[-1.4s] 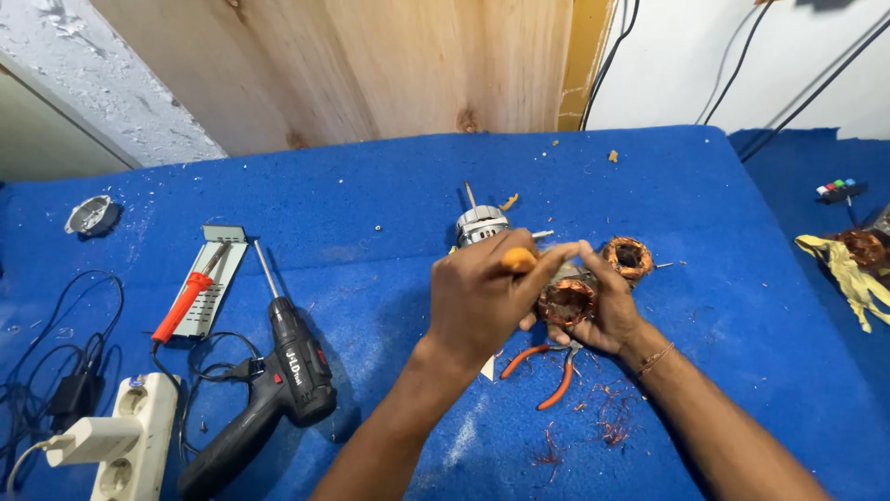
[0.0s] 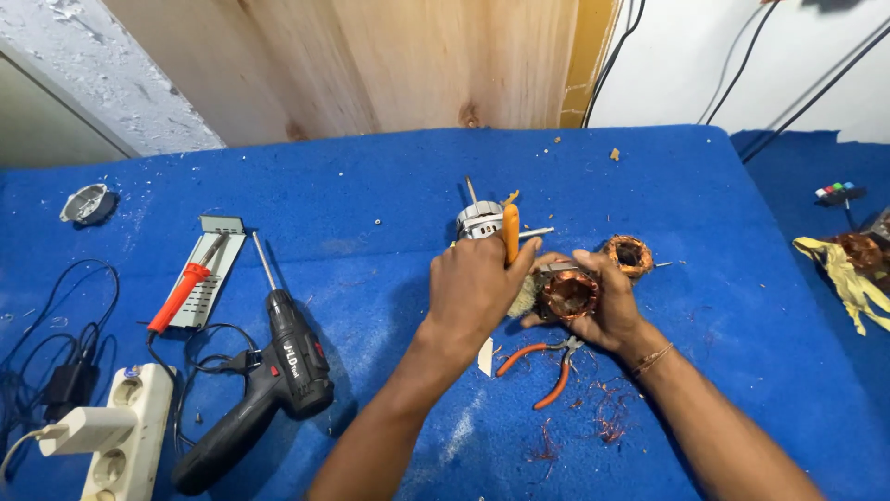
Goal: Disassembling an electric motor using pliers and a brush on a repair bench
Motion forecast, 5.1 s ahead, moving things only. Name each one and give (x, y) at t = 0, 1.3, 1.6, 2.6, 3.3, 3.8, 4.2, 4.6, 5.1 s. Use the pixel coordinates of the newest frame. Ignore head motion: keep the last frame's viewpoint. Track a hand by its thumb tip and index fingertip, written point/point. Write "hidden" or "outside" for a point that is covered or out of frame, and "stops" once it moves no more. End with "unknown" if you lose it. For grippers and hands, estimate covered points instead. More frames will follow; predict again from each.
orange-handled paintbrush: (513, 253) (529, 252) (530, 249) (497, 240) (515, 242) (525, 252) (521, 250) (516, 248) (506, 231)
copper-wound motor stator: (567, 292) (579, 278) (578, 282) (570, 278) (572, 272) (577, 267) (572, 266) (567, 268) (562, 276)
left hand: (538, 244)/(505, 269) (552, 239)/(526, 274) (551, 240)/(521, 276) (518, 228)/(486, 269) (539, 239)/(510, 277) (544, 247)/(518, 278) (545, 245)/(519, 274) (536, 244)/(508, 270) (527, 224)/(500, 256)
right hand: (580, 250)/(537, 265) (589, 238)/(559, 249) (583, 239)/(546, 248) (584, 234)/(539, 247) (587, 215)/(554, 240) (596, 212)/(564, 243) (596, 220)/(562, 246) (589, 224)/(551, 245) (581, 233)/(548, 247)

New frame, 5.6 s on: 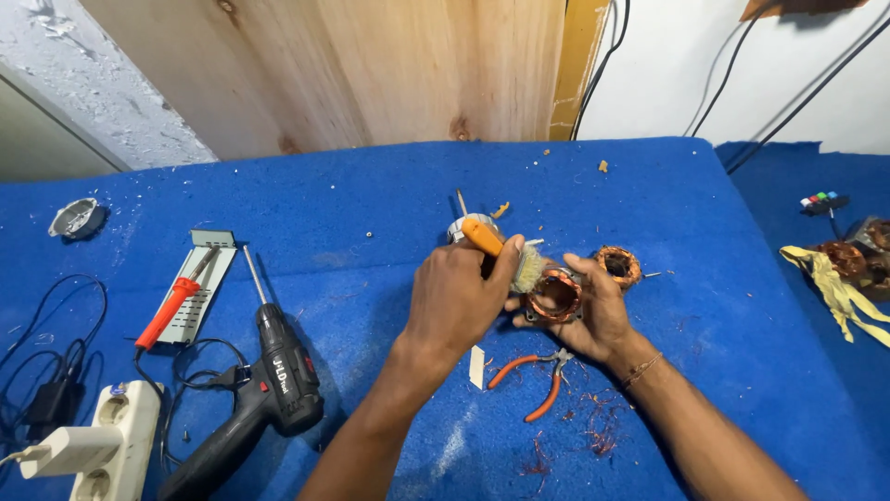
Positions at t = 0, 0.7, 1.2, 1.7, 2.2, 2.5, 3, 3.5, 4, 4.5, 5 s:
orange-handled paintbrush: (499, 250) (488, 252) (494, 249) (516, 266) (509, 259) (492, 251) (509, 260) (493, 258) (483, 245) (505, 256) (501, 249)
copper-wound motor stator: (553, 296) (550, 313) (539, 314) (535, 327) (532, 322) (532, 318) (534, 322) (536, 311) (535, 311) (546, 305) (545, 293)
left hand: (519, 243)/(497, 278) (504, 246)/(480, 280) (517, 242)/(489, 283) (535, 255)/(510, 288) (527, 253)/(500, 282) (515, 247)/(486, 274) (531, 258)/(499, 291) (510, 253)/(485, 274) (499, 234)/(478, 268) (528, 250)/(510, 274) (519, 248)/(496, 262)
right hand: (563, 255)/(525, 265) (558, 281)/(515, 282) (532, 326)/(507, 295) (524, 342)/(504, 296) (534, 335)/(505, 296) (561, 280)/(507, 288) (541, 303)/(505, 289) (524, 335)/(501, 299) (531, 326)/(501, 286) (561, 266)/(516, 273) (563, 250)/(526, 265)

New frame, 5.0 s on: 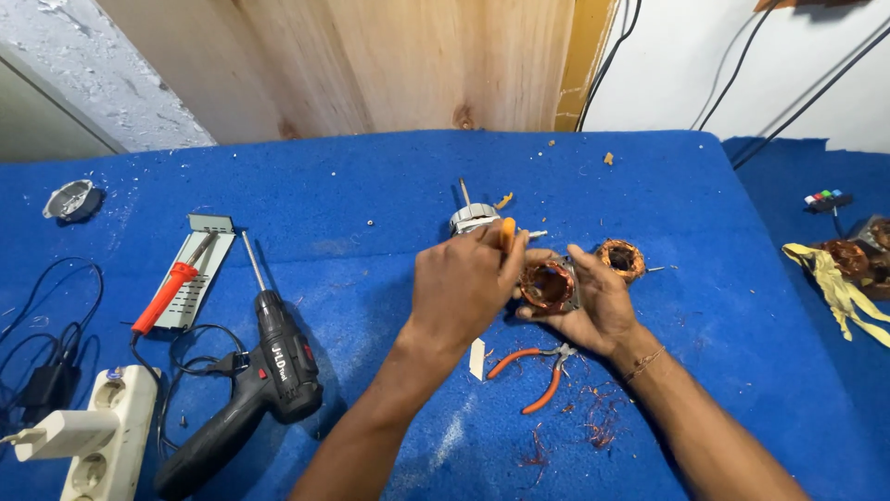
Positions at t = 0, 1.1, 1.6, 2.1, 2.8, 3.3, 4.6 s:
orange-handled paintbrush: (508, 239) (528, 247) (546, 269) (534, 266) (539, 266) (528, 248) (527, 257)
copper-wound motor stator: (549, 285) (549, 283) (555, 278) (561, 273) (565, 274) (560, 274) (555, 285)
left hand: (527, 238)/(502, 253) (535, 257)/(516, 255) (565, 264)/(542, 283) (551, 256)/(519, 289) (563, 269)/(524, 295) (544, 260)/(521, 255) (548, 272)/(515, 287)
right hand: (570, 242)/(531, 256) (564, 254)/(533, 247) (567, 251)/(553, 260) (572, 244)/(546, 250) (574, 240)/(545, 243) (579, 240)/(538, 240) (565, 247)/(532, 247)

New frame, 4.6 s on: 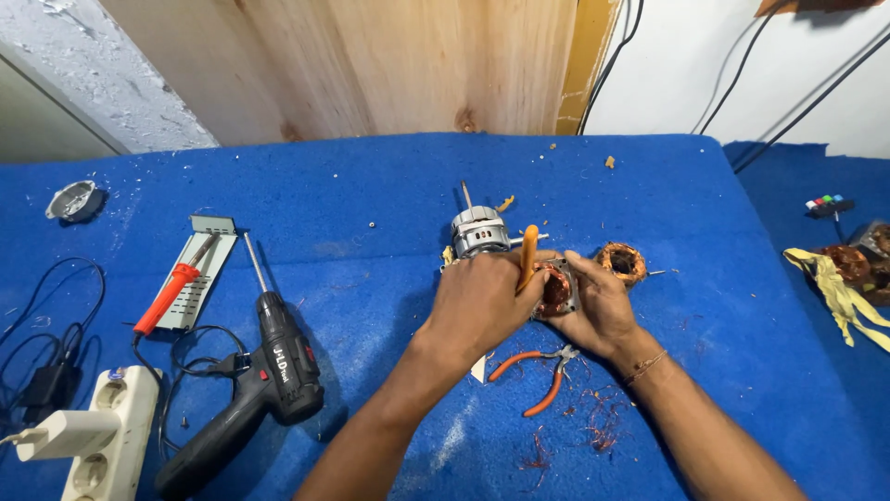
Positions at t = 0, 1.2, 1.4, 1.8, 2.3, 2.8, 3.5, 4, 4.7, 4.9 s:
orange-handled paintbrush: (528, 260) (537, 265) (537, 264) (540, 265) (537, 267) (537, 269) (531, 261) (532, 261) (540, 265) (548, 273)
left hand: (550, 275)/(516, 289) (549, 288)/(530, 272) (551, 282)/(530, 275) (557, 277)/(540, 275) (557, 276)/(534, 279) (556, 276)/(528, 297) (544, 277)/(519, 290) (551, 261)/(529, 289) (561, 273)/(533, 301) (574, 273)/(565, 274)

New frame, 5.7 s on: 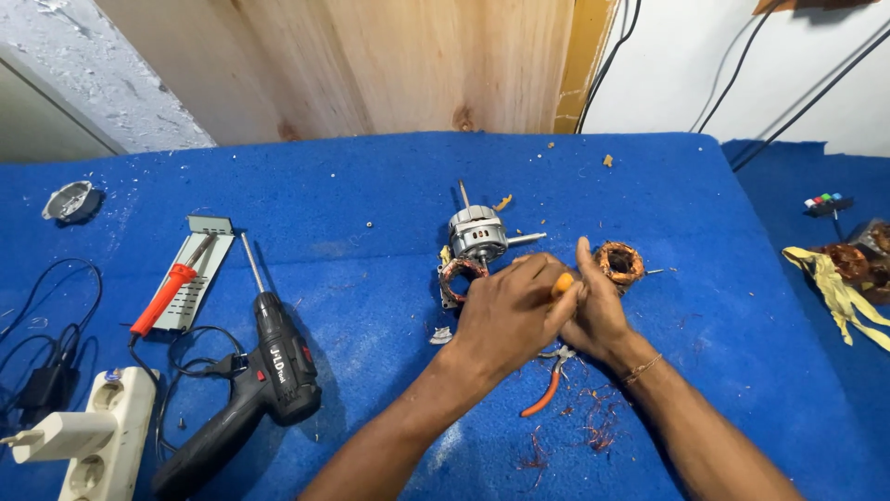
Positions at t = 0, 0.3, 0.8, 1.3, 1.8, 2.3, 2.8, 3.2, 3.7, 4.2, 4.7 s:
orange-handled paintbrush: (562, 285) (565, 287) (541, 279) (540, 280) (542, 284) (542, 283) (546, 285) (531, 271) (527, 266) (518, 258) (508, 252)
left hand: (581, 287)/(560, 288) (587, 297)/(561, 305) (565, 277)/(548, 291) (567, 285)/(554, 289) (571, 283)/(565, 289) (571, 285)/(568, 287) (576, 285)/(568, 291) (560, 272)/(549, 285) (554, 267)/(545, 281) (550, 256)/(551, 270) (538, 252)/(538, 266)
right hand: (583, 234)/(517, 260) (587, 238)/(517, 262) (558, 252)/(518, 267) (555, 265)/(532, 266) (548, 257)/(521, 270) (534, 252)/(510, 263) (544, 255)/(517, 265) (551, 258)/(527, 263) (547, 256)/(526, 257) (549, 249)/(530, 255) (549, 256)/(527, 265)

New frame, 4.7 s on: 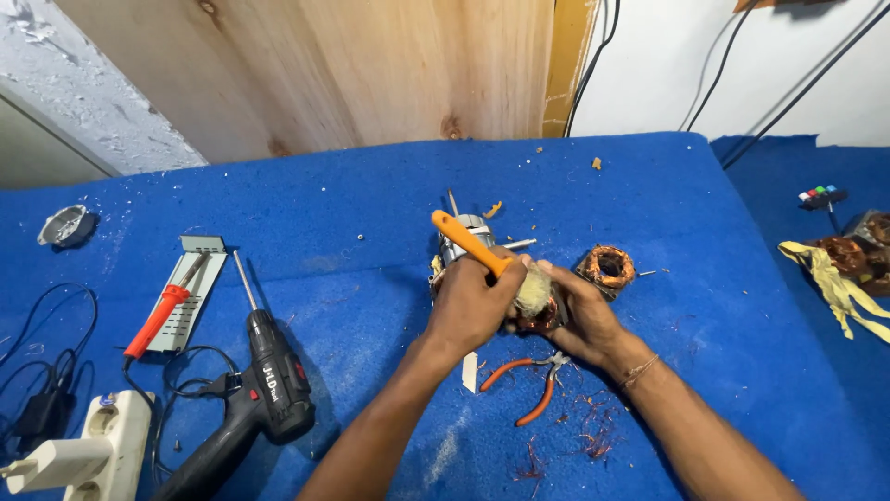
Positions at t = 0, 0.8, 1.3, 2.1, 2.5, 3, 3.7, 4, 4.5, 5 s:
orange-handled paintbrush: (494, 262) (492, 262) (499, 266) (505, 270) (504, 268) (507, 271) (505, 277) (503, 273) stops
left hand: (523, 261)/(525, 274) (522, 265)/(522, 269) (517, 264)/(499, 282) (527, 273)/(512, 290) (523, 272)/(511, 287) (528, 277)/(521, 283) (528, 275)/(517, 282) (522, 274)/(516, 276) (530, 276)/(521, 279) (523, 267)/(524, 267)

